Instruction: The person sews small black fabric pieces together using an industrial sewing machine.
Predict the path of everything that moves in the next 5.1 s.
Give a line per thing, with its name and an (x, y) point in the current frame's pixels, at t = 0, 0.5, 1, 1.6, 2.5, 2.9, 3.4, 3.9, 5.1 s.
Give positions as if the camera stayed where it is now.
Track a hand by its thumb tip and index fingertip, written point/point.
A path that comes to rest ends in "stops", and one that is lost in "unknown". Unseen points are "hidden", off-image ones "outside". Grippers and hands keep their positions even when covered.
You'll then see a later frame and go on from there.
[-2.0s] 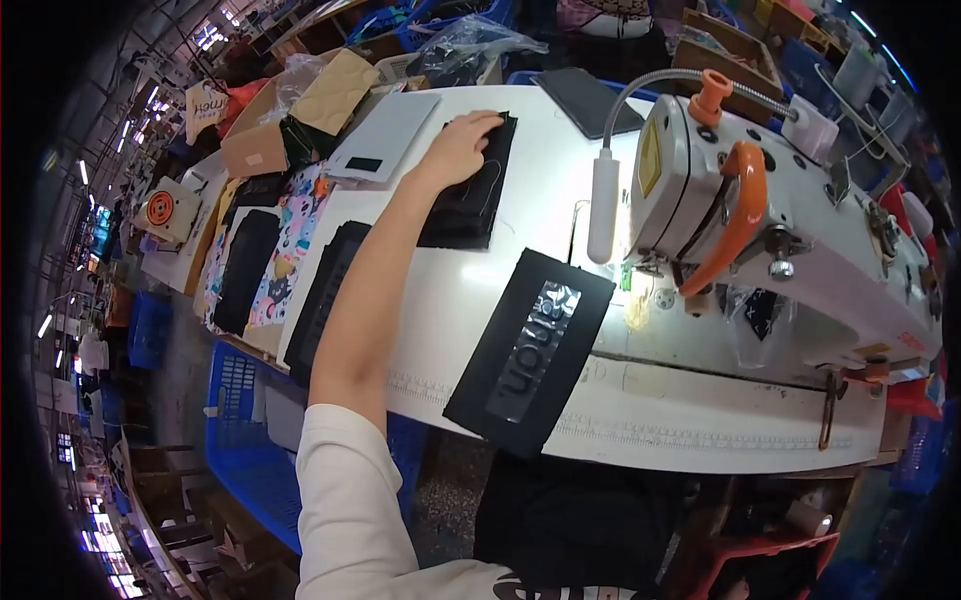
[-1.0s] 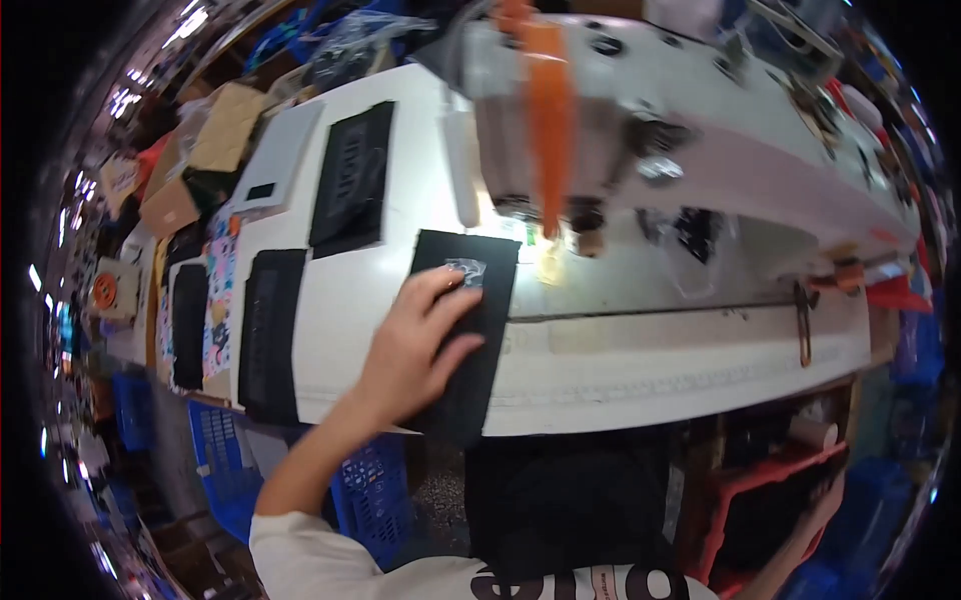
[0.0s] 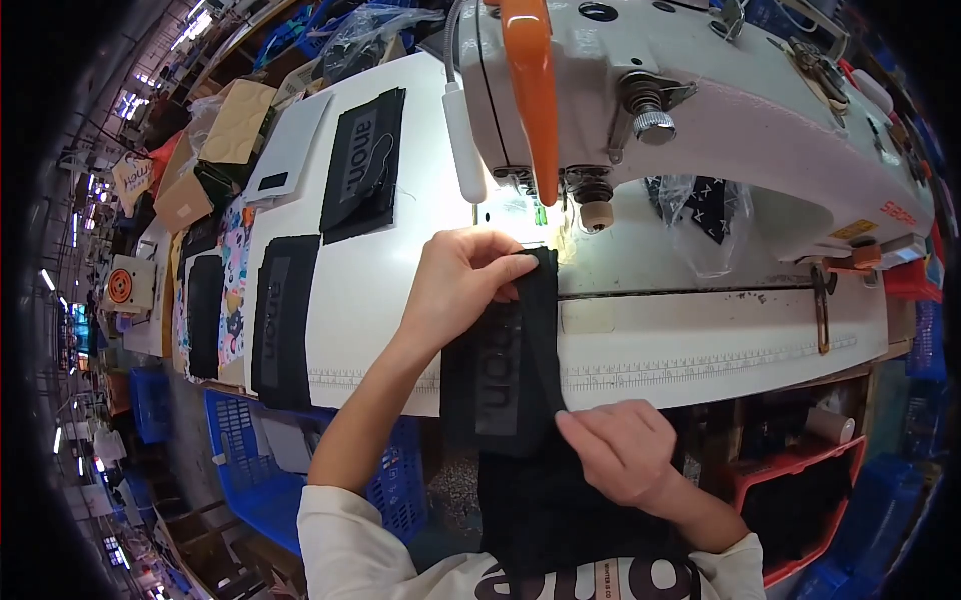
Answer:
black fabric panel with anon logo: (499, 357) (499, 350) (500, 358) (492, 314) (496, 311) (499, 316) (497, 315) (496, 319) (491, 230)
narrow black fabric strip: (542, 348) (539, 344) (540, 349) (531, 308) (537, 305) (538, 308) (539, 309) (539, 314) (524, 226)
left hand: (524, 257)/(522, 259) (532, 254)/(520, 263) (531, 258)/(514, 259) (521, 207)/(496, 220) (520, 212)/(505, 218) (521, 220)/(511, 221) (516, 397)/(541, 369) (522, 413)/(541, 390) (480, 109)/(476, 102)
right hand: (584, 424)/(569, 413) (557, 437)/(537, 424) (560, 434)/(547, 412) (558, 382)/(544, 367) (568, 374)/(553, 361) (568, 381)/(555, 366) (570, 418)/(562, 395) (567, 433)/(562, 414) (542, 318)/(545, 261)

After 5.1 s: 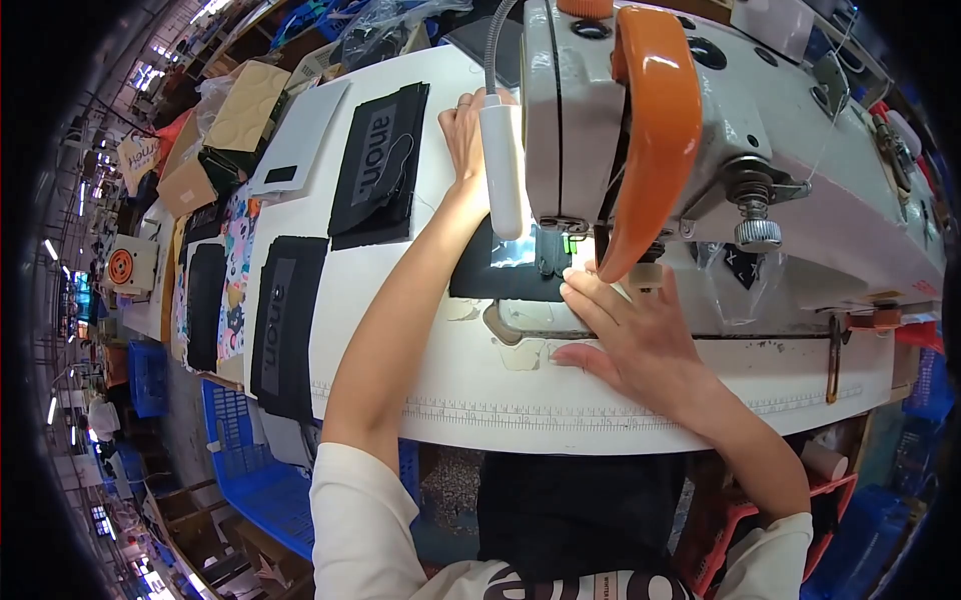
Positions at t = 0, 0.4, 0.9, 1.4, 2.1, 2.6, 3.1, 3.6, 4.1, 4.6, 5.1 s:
black fabric panel with anon logo: (515, 252) (484, 219) (475, 178) (513, 183) (370, 162) stops
black fabric panel with anon logo: (287, 322) (287, 322) (287, 322) (287, 322) (287, 322) (276, 332) (499, 359) (541, 395) (517, 382) (518, 398) (518, 390)
narrow black fabric strip: hidden hidden hidden hidden hidden hidden hidden hidden (620, 419) (554, 389) (557, 379)
left hand: (511, 114)/(506, 107) (527, 297)/(549, 268) (534, 274)/(552, 241) (485, 185)/(464, 168) (289, 322)/(274, 319) (300, 362)/(293, 365) (543, 396)/(521, 395) (561, 394)/(566, 354) (632, 409)/(643, 392) (544, 292)/(540, 296) (545, 286)/(527, 284)
right hand: (563, 355)/(572, 296) (564, 356)/(573, 293) (574, 350)/(579, 293) (575, 350)/(572, 306) (575, 358)/(570, 323) (872, 458)/(876, 438) (786, 521)/(783, 523) (828, 555)/(828, 549) (630, 515)/(637, 510) (584, 473)/(590, 472) (582, 472)/(575, 462)

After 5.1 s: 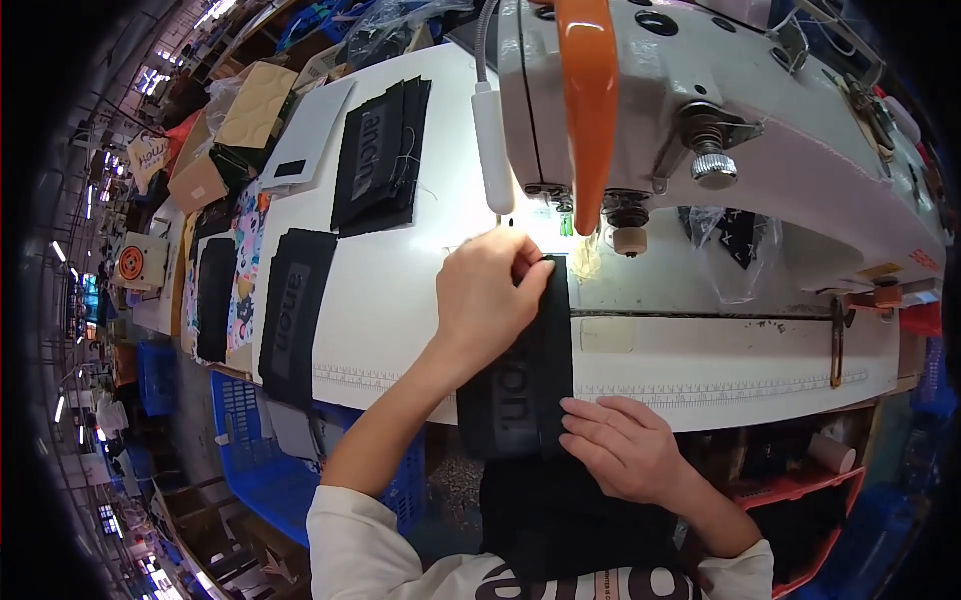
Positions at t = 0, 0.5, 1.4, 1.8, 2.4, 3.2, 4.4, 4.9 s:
black fabric panel with anon logo: (515, 364) (514, 367) (509, 333) (511, 331) (513, 324) (513, 324) (478, 177) (474, 171)
narrow black fabric strip: (554, 355) (554, 361) (552, 327) (552, 327) (555, 324) (552, 321) (543, 232) (552, 230)
left hand: (542, 266)/(524, 264) (544, 269)/(525, 271) (544, 229)/(531, 222) (550, 232)/(535, 220) (519, 426)/(547, 404) (510, 226)/(502, 219) (515, 258)/(524, 237) (520, 263)/(547, 228)
right hand: (582, 451)/(573, 440) (578, 448)/(569, 437) (576, 407)/(571, 398) (579, 406)/(571, 393) (572, 448)/(563, 432) (572, 447)/(572, 420) (557, 333)/(567, 272) (560, 327)/(570, 262)

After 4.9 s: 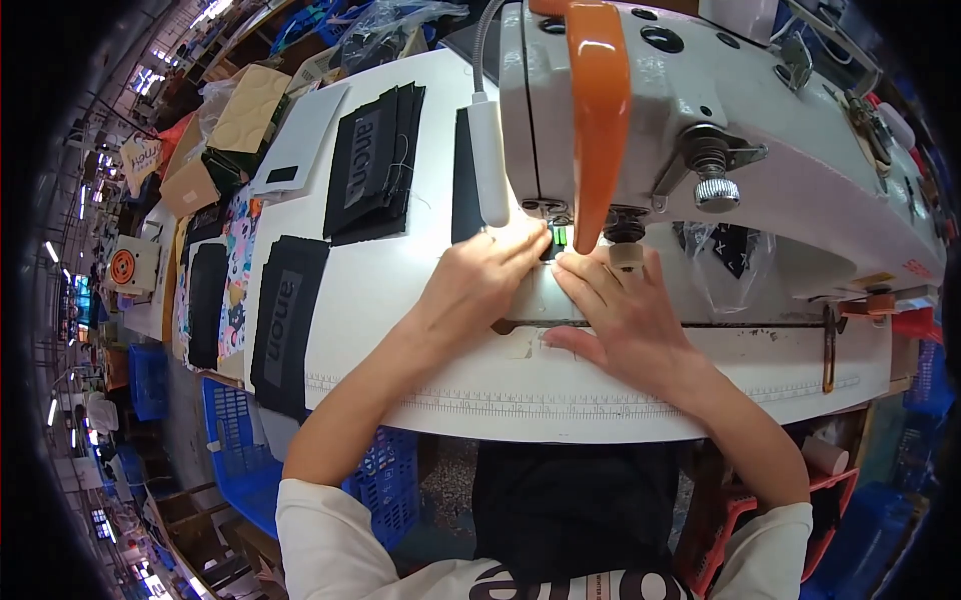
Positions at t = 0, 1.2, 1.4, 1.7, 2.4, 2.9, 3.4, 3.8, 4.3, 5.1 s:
black fabric panel with anon logo: (468, 180) (369, 118) (385, 151) stops
black fabric panel with anon logo: (287, 322) (287, 322) (287, 322) (298, 310) (467, 371) (502, 383) (498, 393) (498, 393) (498, 393) (505, 377)
narrow black fabric strip: hidden hidden hidden hidden hidden hidden (686, 435) (539, 397) (561, 462) (543, 367)
left hand: (514, 273)/(541, 238) (356, 130)/(328, 124) (314, 200)/(287, 187) (309, 343)/(303, 342) (514, 376)/(487, 389) (528, 367)/(530, 327) (593, 423)/(601, 391) (544, 349)/(545, 331) (557, 410)/(564, 384) (530, 274)/(518, 281)
right hand: (554, 337)/(564, 273) (558, 335)/(558, 298) (562, 335)/(562, 300) (575, 345)/(568, 312) (754, 502)/(750, 509) (771, 546)/(769, 551) (719, 476)/(729, 472) (581, 443)/(590, 438) (599, 427)/(586, 404) (567, 430)/(550, 414)

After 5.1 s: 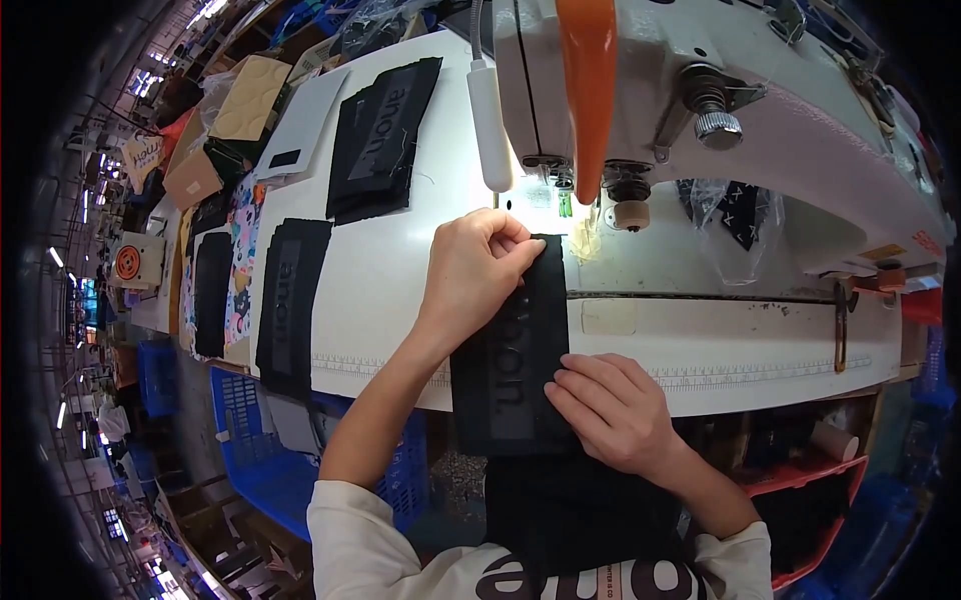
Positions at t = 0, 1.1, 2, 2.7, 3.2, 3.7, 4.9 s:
black fabric panel with anon logo: (510, 348) (511, 314) (509, 311) (511, 311) (511, 295) (511, 213) (499, 165)
narrow black fabric strip: (550, 339) (554, 308) (552, 305) (553, 306) (554, 291) (549, 215) hidden
left hand: (535, 245)/(523, 252) (545, 205)/(515, 215) (527, 214)/(514, 208) (533, 409)/(549, 387) (513, 185)/(504, 181) (501, 111)/(494, 96) (479, 160)/(458, 143)
right hand: (575, 405)/(558, 388) (581, 380)/(575, 366) (580, 383)/(571, 365) (569, 431)/(565, 410) (572, 431)/(568, 394) (562, 321)/(566, 257) (566, 320)/(567, 261)

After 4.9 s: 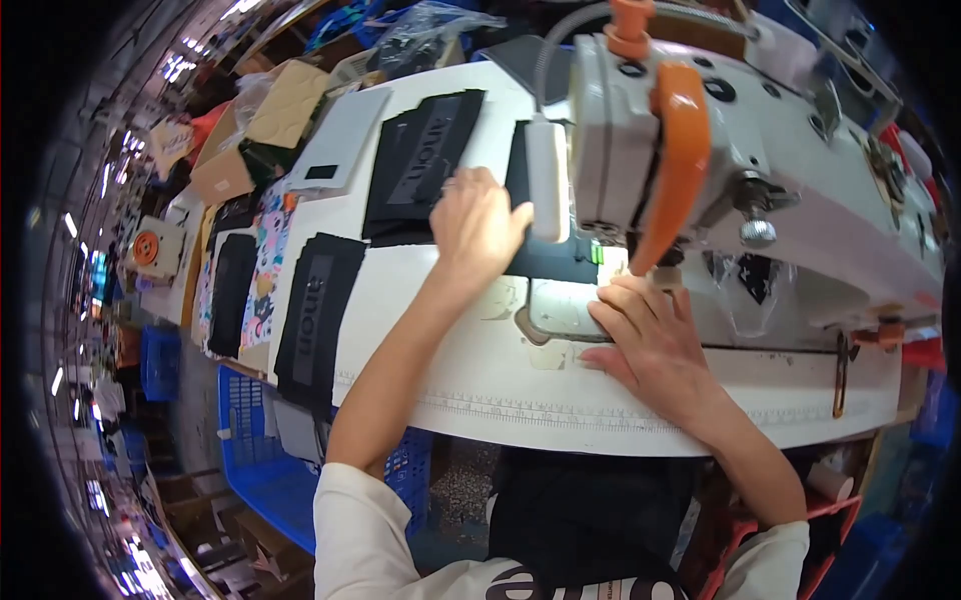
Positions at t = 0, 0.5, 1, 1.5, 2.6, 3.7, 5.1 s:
black fabric panel with anon logo: (538, 207) (427, 151) stops
black fabric panel with anon logo: (317, 321) (317, 321) (323, 307) (452, 345) (528, 378) (532, 385) (527, 387)
left hand: (519, 201)/(501, 182) (394, 144)/(365, 138) (333, 340)/(326, 342) (458, 382)/(443, 390) (567, 390)/(568, 353) (566, 302)/(572, 300) (573, 276)/(562, 277)
right hand: (591, 362)/(598, 308) (598, 361)/(595, 321) (612, 378)/(619, 334) (781, 527)/(785, 532) (836, 550)/(840, 547) (602, 446)/(586, 431) (593, 439)/(585, 423)

